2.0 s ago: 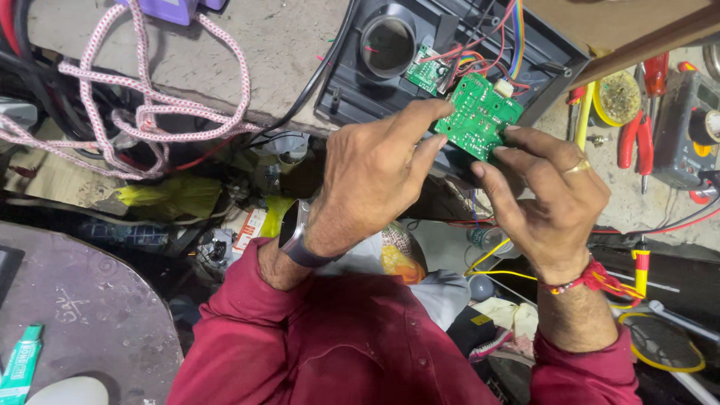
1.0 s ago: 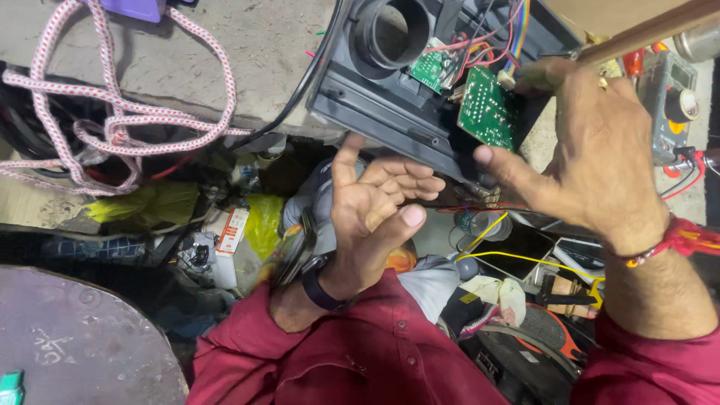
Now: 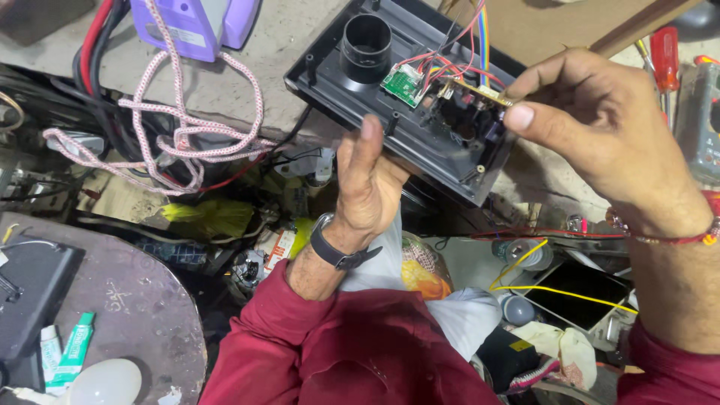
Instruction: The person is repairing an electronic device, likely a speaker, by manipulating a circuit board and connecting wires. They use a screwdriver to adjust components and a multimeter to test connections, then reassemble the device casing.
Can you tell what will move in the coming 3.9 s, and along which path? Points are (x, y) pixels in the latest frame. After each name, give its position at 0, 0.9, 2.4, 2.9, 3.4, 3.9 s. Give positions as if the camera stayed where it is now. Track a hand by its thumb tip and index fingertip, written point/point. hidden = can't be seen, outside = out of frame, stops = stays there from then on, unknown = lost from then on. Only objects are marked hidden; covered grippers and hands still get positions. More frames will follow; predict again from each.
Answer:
black plastic speaker panel: (403, 96) (391, 52) (383, 74) (378, 67) (363, 59) (348, 65)
large green circuit board: (478, 93) (455, 27) (461, 67) (444, 53) (396, 60) (395, 65)
left hand: (370, 123)/(397, 99) (377, 110)/(380, 76) (319, 98)/(367, 82) (324, 108)/(370, 79) (333, 118)/(353, 68) (327, 122)/(345, 66)
right hand: (514, 113)/(512, 94) (434, 142)/(455, 74) (483, 99)/(491, 58) (477, 65)/(483, 43) (403, 111)/(408, 71) (401, 109)/(404, 61)

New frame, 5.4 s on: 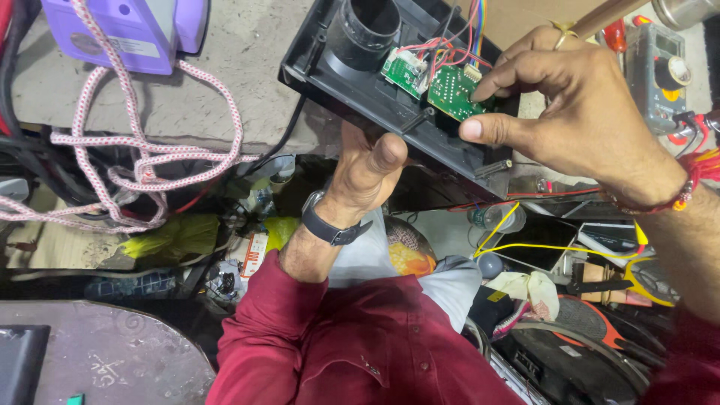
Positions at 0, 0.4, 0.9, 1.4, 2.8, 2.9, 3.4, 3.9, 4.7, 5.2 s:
black plastic speaker panel: (399, 81) (405, 75) (419, 65) (471, 51) (585, 73) (586, 77) (573, 92) (561, 73) (583, 27) (588, 51)
large green circuit board: (458, 93) (458, 96) (485, 88) (541, 70) (608, 101) (612, 105) (577, 119) (559, 97) (597, 74) (608, 88)
left hand: (393, 151)/(389, 71) (407, 159)/(410, 93) (405, 153)/(419, 100) (474, 141)/(481, 88) (598, 109)/(560, 89) (599, 110)/(562, 93) (582, 130)/(534, 111) (588, 105)/(504, 107) (588, 81)/(559, 55) (597, 92)/(557, 76)
right hand: (467, 136)/(483, 100) (459, 146)/(468, 90) (479, 136)/(483, 79) (530, 125)/(538, 67) (585, 133)/(623, 90) (592, 137)/(632, 88) outside outside (704, 30)/outside (707, 12)/(719, 5)

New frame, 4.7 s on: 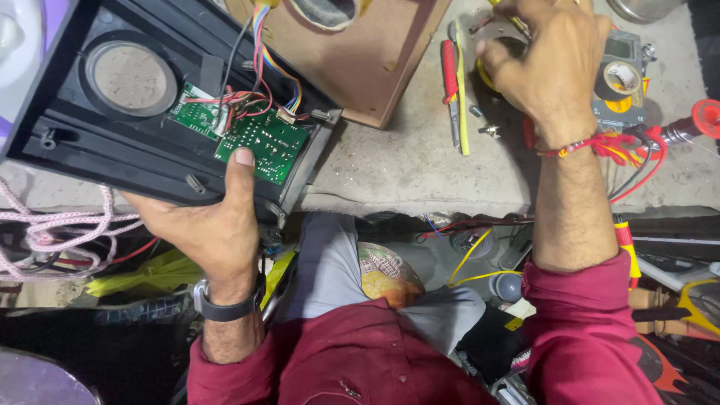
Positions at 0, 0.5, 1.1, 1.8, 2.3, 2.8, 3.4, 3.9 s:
black plastic speaker panel: (174, 107) (210, 128) (168, 191) (164, 205) (124, 225) (96, 220) (87, 222) (83, 219)
large green circuit board: (262, 144) (283, 158) (229, 225) (227, 235) (189, 252) (164, 242) (144, 248) (137, 245)
left hand: (244, 155)/(139, 144) (260, 166)/(184, 159) (215, 221)/(140, 213) (222, 250)/(120, 226) (184, 266)/(105, 248) (165, 262)/(83, 243) (156, 264)/(58, 245) (153, 263)/(41, 241)
right hand: (482, 57)/(499, 20) (486, 35)/(497, 25) (221, 221)/(237, 219) (243, 246)/(242, 242) (207, 260)/(205, 262) (160, 266)/(160, 267) (144, 266)/(145, 270) (147, 243)/(152, 235)

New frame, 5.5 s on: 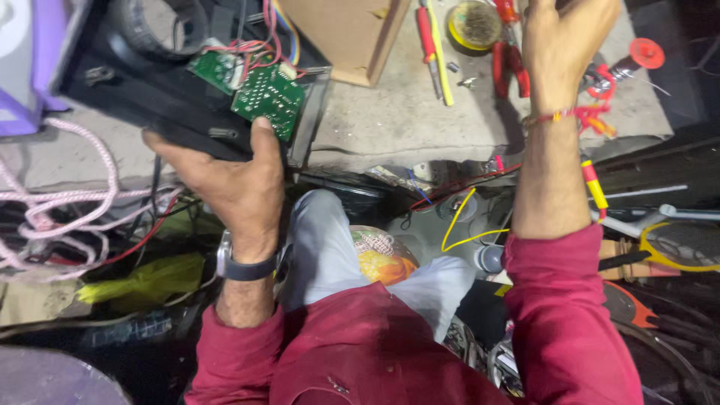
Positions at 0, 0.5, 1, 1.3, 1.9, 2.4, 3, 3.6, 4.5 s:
black plastic speaker panel: (197, 62) (210, 66) (229, 66) (236, 68) (228, 62) (227, 63) (217, 62) (220, 61) (210, 67)
large green circuit board: (270, 101) (282, 100) (284, 87) (289, 91) (284, 86) (281, 86) (273, 87) (274, 86) (264, 92)
large red-handled screwdriver: (506, 13) (510, 32) (516, 59) (521, 85) (462, 76) (450, 75) (446, 58) (437, 74) (425, 75)
small metal screw: hidden hidden hidden hidden (264, 95) (263, 97) (262, 92) (254, 96) (238, 104)
left hand: (261, 125)/(158, 119) (275, 121)/(167, 114) (275, 108)/(188, 84) (279, 112)/(191, 90) (276, 107)/(184, 84) (272, 109)/(175, 82) (265, 108)/(169, 83) (267, 108)/(174, 85) (260, 114)/(173, 89)

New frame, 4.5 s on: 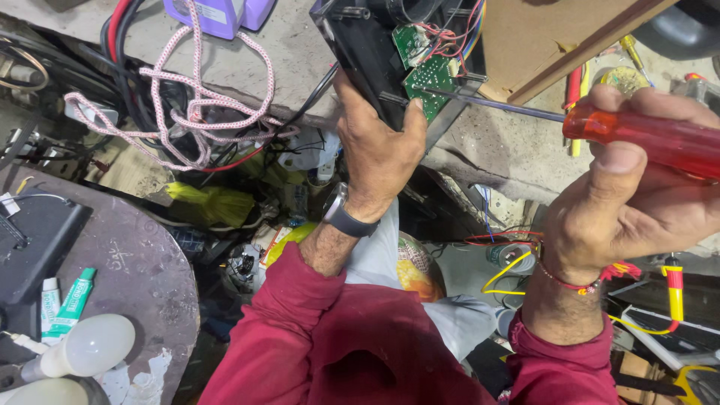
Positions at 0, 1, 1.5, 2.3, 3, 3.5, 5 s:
black plastic speaker panel: (398, 47) (398, 51) (374, 51) (397, 2) outside (407, 13) outside
large green circuit board: (431, 85) (430, 90) (422, 90) (431, 63) (447, 41) (451, 51) (441, 23)
large red-handled screwdriver: (602, 126) (598, 137) (649, 191) (555, 104) stops
left hand: (415, 102)/(360, 54) (414, 106)/(358, 59) (405, 106)/(340, 68) (422, 121)/(382, 50) (439, 111)/(421, 81) (411, 97)/(408, 40) (428, 41)/(407, 20)
right hand: (616, 140)/(681, 128) (603, 150)/(686, 148) (684, 200)/outside (660, 120)/(673, 109) unknown

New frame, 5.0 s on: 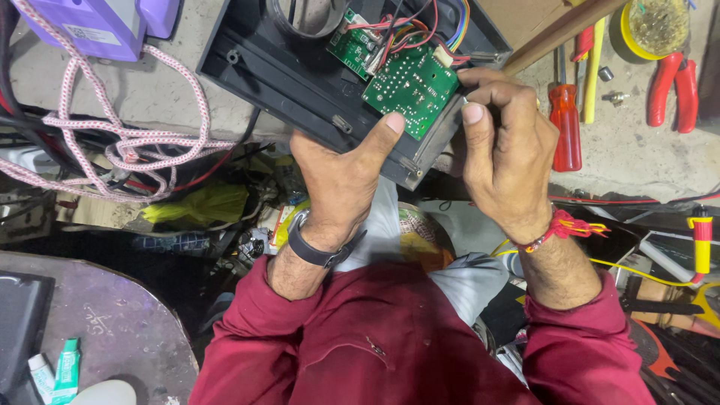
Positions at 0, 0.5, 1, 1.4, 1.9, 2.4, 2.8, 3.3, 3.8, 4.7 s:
black plastic speaker panel: (349, 62) (343, 61) (337, 64) (335, 63) (335, 82) (337, 76) (348, 89) (357, 95) (355, 88) (355, 78)
large green circuit board: (412, 91) (404, 87) (396, 86) (393, 87) (396, 108) (400, 110) (410, 121) (421, 115) (414, 108) (410, 108)
large red-handled screwdriver: (562, 107) (562, 107) (562, 107) (562, 107) (562, 107) (550, 112) (656, 115) outside (670, 186) (659, 153)
small metal screw: (464, 100) (424, 128) hidden hidden hidden hidden hidden hidden (427, 143) hidden
left hand: (398, 117)/(370, 90) (390, 113)/(374, 98) (385, 110)/(370, 95) (381, 113)/(366, 98) (385, 140)/(363, 123) (387, 140)/(362, 126) (399, 152)/(377, 141) (403, 144)/(378, 137) (403, 136)/(380, 121) (400, 137)/(384, 122)
right hand: (470, 101)/(483, 99) (429, 134)/(445, 128) (415, 122)/(429, 117) (413, 116)/(421, 116) (415, 133)/(443, 135) (538, 139)/(568, 140) (650, 156)/(708, 143) (619, 130)/(636, 136) (504, 161)/(547, 160) (489, 141)/(532, 136)

